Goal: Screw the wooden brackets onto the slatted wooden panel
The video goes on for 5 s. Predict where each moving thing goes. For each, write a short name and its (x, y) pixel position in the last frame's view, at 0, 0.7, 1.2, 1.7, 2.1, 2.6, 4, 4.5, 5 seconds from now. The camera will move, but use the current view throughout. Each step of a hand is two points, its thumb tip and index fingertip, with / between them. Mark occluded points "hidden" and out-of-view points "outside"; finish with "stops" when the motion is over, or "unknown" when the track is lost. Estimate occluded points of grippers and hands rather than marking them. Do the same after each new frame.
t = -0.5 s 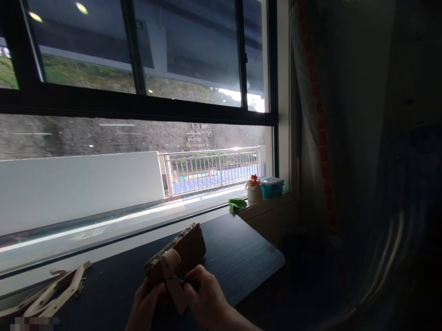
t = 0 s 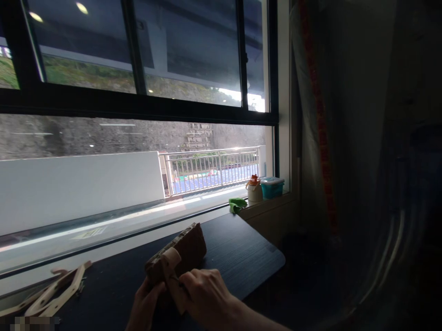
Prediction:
black-handled screwdriver: (184, 283) (185, 281) (190, 276) (194, 278) (188, 278) (188, 276) (191, 277) (189, 277) (185, 276)
right hand: (178, 287)/(184, 291) (185, 289)/(185, 289) (189, 282)/(188, 275) (192, 278)/(188, 278) (190, 288)/(184, 289) (188, 283)/(185, 270) (192, 286)/(189, 278) (190, 277)/(186, 275) (188, 287)/(183, 286)

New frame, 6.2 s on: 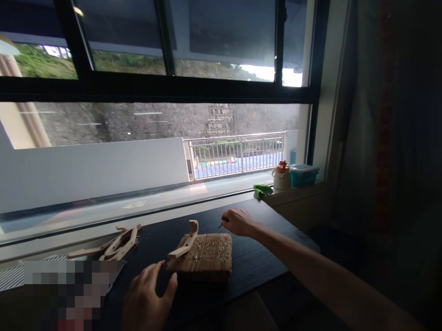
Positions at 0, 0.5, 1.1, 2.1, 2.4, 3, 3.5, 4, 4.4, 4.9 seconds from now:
slatted wooden panel with bracket: (205, 256) (192, 277) (203, 296) (204, 296) (204, 297) (208, 271) stops
black-handled screwdriver: (224, 222) (227, 231) (223, 247) (220, 253) (219, 257) (221, 238) stops
left hand: (173, 273)/(165, 262) (206, 278)/(195, 255) (215, 314)/(216, 266) (214, 315)/(216, 266) (215, 315)/(215, 266) (219, 263)/(220, 246) (216, 262)/(225, 253) (217, 263)/(224, 254) (217, 261)/(224, 254) (222, 262)/(224, 253)
right hand: (220, 225)/(221, 220) (226, 227)/(224, 227) (220, 249)/(220, 249) (218, 259)/(218, 257) (217, 263)/(216, 261) (219, 237)/(215, 237) (217, 235)/(216, 235) (213, 232)/(218, 228) (216, 231)/(218, 231) (216, 235)/(215, 232)

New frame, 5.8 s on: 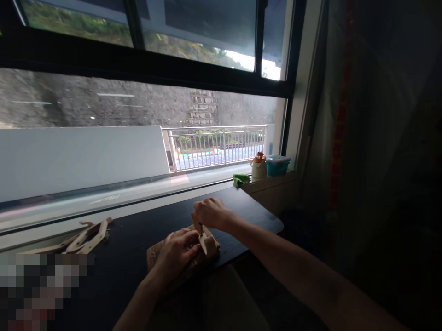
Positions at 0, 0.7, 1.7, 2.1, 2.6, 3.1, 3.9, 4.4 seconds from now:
left hand: (197, 246)/(202, 239) (198, 247)/(202, 241) (201, 250)/(189, 215) (201, 245)/(191, 210) (199, 245)/(193, 213) stops
right hand: (194, 222)/(197, 218) (198, 219)/(200, 211) (190, 222)/(193, 223) (191, 221)/(191, 222) (185, 218)/(194, 215) (190, 217)/(195, 217) stops

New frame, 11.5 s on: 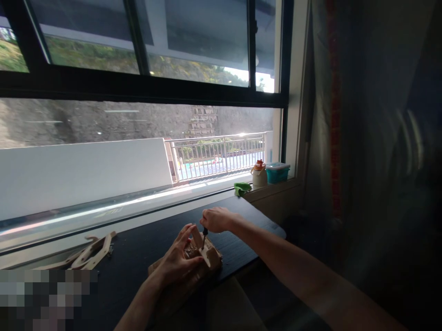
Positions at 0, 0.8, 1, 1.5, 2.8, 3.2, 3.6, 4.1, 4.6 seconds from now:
right hand: (202, 228)/(203, 220) (190, 225)/(195, 225) (189, 229)/(192, 228) (189, 233)/(195, 230) (194, 227)/(198, 224) (192, 229)/(196, 226) (190, 226)/(196, 224) (191, 221)/(199, 223) (191, 225)/(196, 225)

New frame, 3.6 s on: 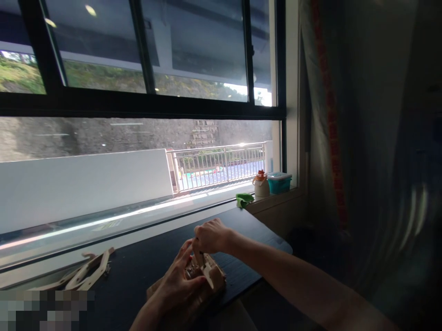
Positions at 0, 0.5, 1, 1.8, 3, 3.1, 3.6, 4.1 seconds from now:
slatted wooden panel with bracket: (188, 291) (188, 293) (187, 291) (188, 291) (187, 288) (187, 290) (187, 275) (187, 276)
black-handled screwdriver: (203, 253) (203, 252) (203, 253) (205, 249) (201, 252) (202, 251) (214, 230) (214, 237)
left hand: (202, 275)/(198, 242) (202, 276)/(198, 242) (201, 275)/(197, 242) (203, 276)/(198, 243) (207, 302)/(191, 267) (207, 301)/(191, 266) (159, 303)/(176, 278) (178, 307)/(158, 280)
right hand: (192, 242)/(199, 240) (194, 237)/(201, 239) (194, 241)/(198, 241) (199, 243)/(200, 233) (193, 246)/(195, 245) (194, 246)/(196, 240) (213, 224)/(215, 226) (211, 243)/(208, 247)

